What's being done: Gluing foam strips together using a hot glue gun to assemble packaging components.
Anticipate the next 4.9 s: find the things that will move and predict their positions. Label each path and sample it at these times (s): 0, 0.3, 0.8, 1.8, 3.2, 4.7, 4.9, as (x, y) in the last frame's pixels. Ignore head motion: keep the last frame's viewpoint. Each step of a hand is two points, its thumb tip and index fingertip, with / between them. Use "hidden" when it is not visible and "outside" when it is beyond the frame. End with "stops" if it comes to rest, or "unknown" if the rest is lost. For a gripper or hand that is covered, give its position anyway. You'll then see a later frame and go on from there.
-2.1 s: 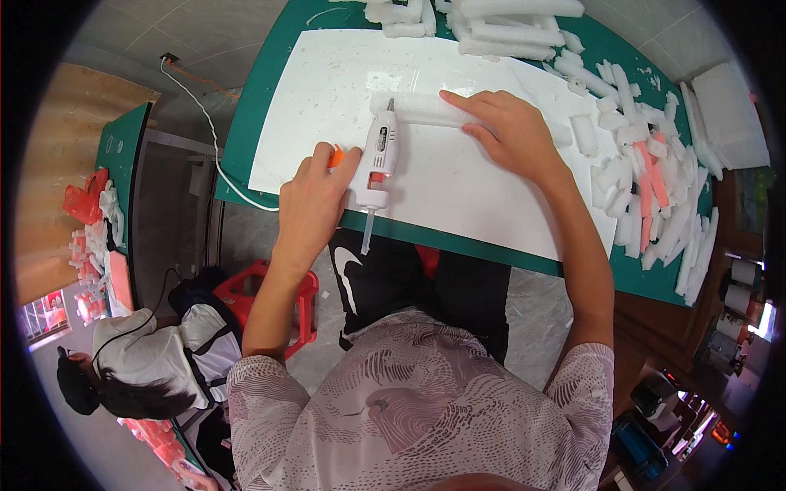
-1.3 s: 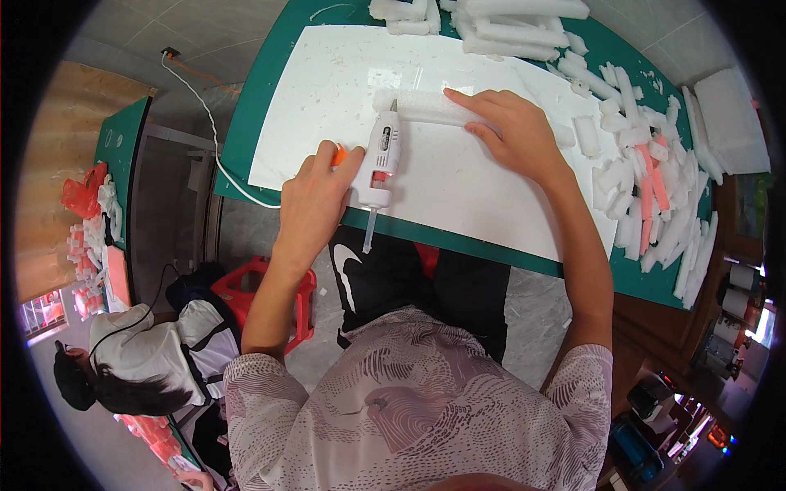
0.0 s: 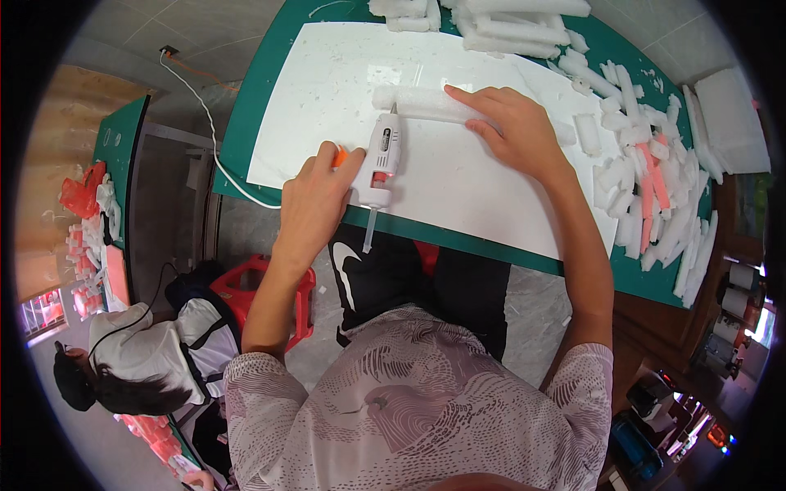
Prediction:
white hot glue gun: (379, 160) (381, 156) (383, 155) (290, 160) (316, 161) (347, 168) (351, 168)
long white foam strip: (470, 103) (470, 103) (470, 103) (470, 103) (487, 102) (487, 129) (487, 129)
thick white foam strip: (467, 118) (467, 118) (467, 118) (467, 118) (490, 119) stops
left hand: (339, 186)/(357, 150) (341, 182)/(359, 145) (341, 179)/(360, 145) (311, 205)/(320, 180) (327, 197)/(331, 176) (344, 190)/(339, 187) (347, 191)/(339, 188)
right hand: (474, 119)/(450, 88) (474, 115)/(451, 84) (475, 114)/(453, 84) (477, 115)/(455, 83) (491, 121)/(480, 87) (497, 136)/(482, 103) (497, 135)/(482, 103)

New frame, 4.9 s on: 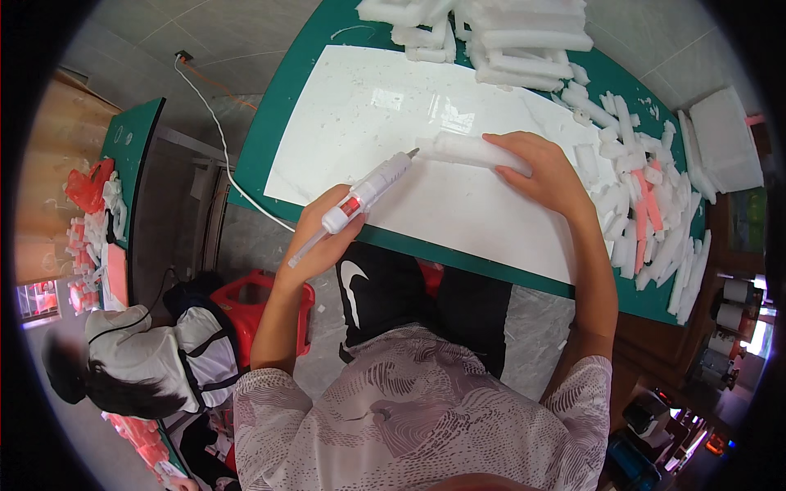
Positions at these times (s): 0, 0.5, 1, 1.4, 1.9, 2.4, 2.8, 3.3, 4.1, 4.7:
white hot glue gun: (365, 194) (371, 192) (410, 202) (416, 201) (419, 201) (421, 203) (423, 203) stops
left hand: (360, 215)/(352, 212) (363, 212)/(360, 196) (368, 224)/(384, 190) (373, 223)/(390, 192) (373, 221)/(392, 193) (375, 220)/(394, 195) (375, 222)/(395, 194) (379, 222)/(396, 195) (385, 219)/(396, 200) (386, 214)/(393, 200)

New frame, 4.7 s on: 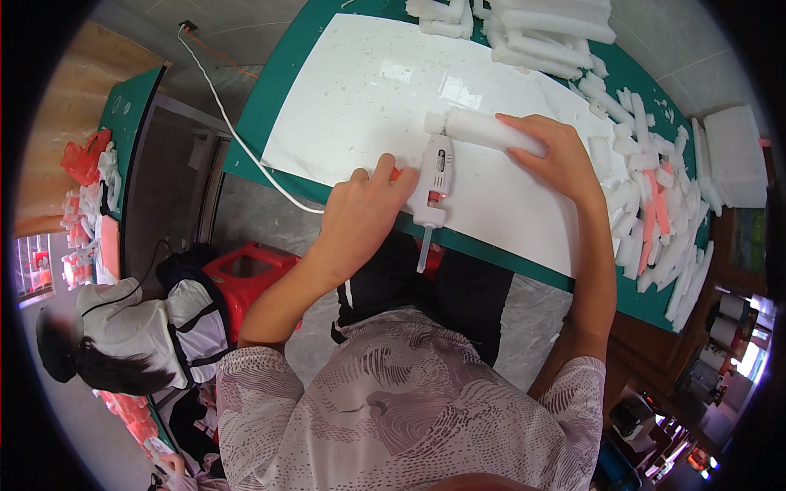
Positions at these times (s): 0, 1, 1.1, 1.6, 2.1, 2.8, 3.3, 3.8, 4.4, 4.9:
white hot glue gun: (432, 179) (427, 188) (422, 192) (392, 202) (358, 209) (364, 201) (336, 169) (315, 132) (311, 121) (319, 125)
small white foam offcut: (434, 123) (432, 130) (428, 136) (415, 143) (430, 155) (468, 164) (488, 146) (543, 117) (565, 126) (622, 107)
left hand: (388, 190)/(397, 177) (377, 197)/(388, 185) (371, 203)/(385, 187) (347, 224)/(370, 190) (357, 229)/(367, 207) (370, 223)/(381, 189) (344, 188)/(350, 172) (327, 156)/(328, 143) (323, 140)/(324, 128) (328, 138)/(329, 127)
right hand: (514, 149)/(501, 116) (509, 148)/(497, 115) (509, 148)/(496, 116) (508, 146)/(496, 116) (500, 156)/(500, 106) (469, 184)/(461, 165) (490, 160)/(491, 139) (548, 123)/(554, 113) (565, 135)/(573, 130) (628, 111)/(627, 115)

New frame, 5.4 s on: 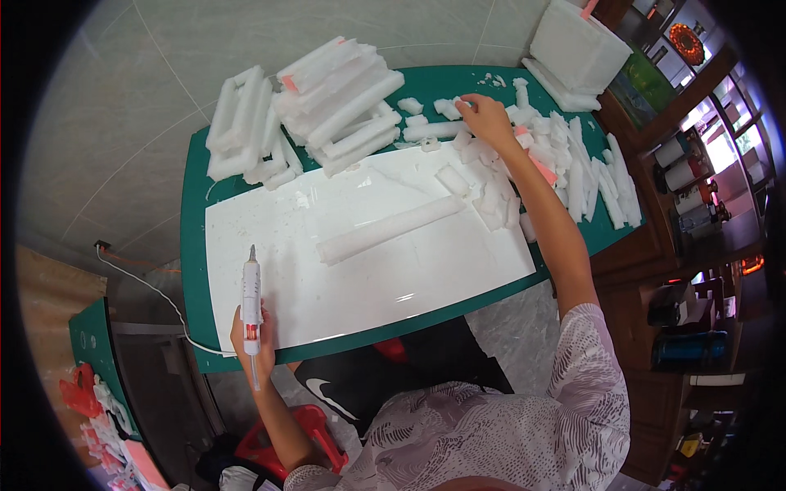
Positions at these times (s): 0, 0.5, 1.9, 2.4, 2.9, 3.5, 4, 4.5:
white hot glue gun: (252, 306) (253, 301) (252, 222) (271, 238) (296, 248) (303, 245) stops
thick white foam strip: (393, 226) (393, 223) (390, 171) (473, 134) (430, 149) (406, 205) stops
left hand: (262, 311)/(257, 301) (263, 308)/(259, 300) (254, 223)/(252, 214) (268, 239)/(266, 227) (293, 251)/(287, 230) (299, 254)/(289, 234) (299, 258)/(288, 242) (297, 257)/(286, 242)
right hand: (451, 104)/(457, 100) (421, 229)/(401, 202) (422, 200)/(420, 174) (475, 148)/(452, 138) (459, 175)/(426, 164) (446, 227)/(412, 214) stops

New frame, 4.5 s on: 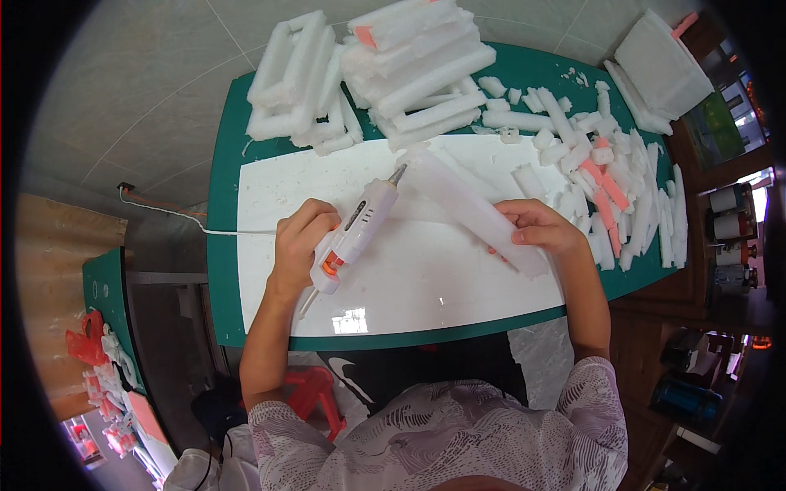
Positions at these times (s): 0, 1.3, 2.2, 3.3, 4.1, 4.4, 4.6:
white hot glue gun: (354, 233) (398, 276) (384, 260) (370, 234) (362, 228) (362, 226) (350, 212)
thick white foam strip: (474, 207) (538, 173) (562, 157) (636, 199) (655, 195) (642, 152) (596, 131)
left hand: (344, 240)/(334, 223) (364, 275)/(374, 261) (367, 264)/(373, 242) (357, 243)/(360, 223) (354, 238)/(357, 214) (352, 235)/(356, 210) (339, 222)/(344, 199)
right hand: (511, 240)/(477, 215) (529, 201)/(513, 164) (545, 184)/(533, 146) (626, 219)/(621, 191) (653, 218)/(637, 191) (635, 189)/(633, 171) (587, 152)/(585, 138)

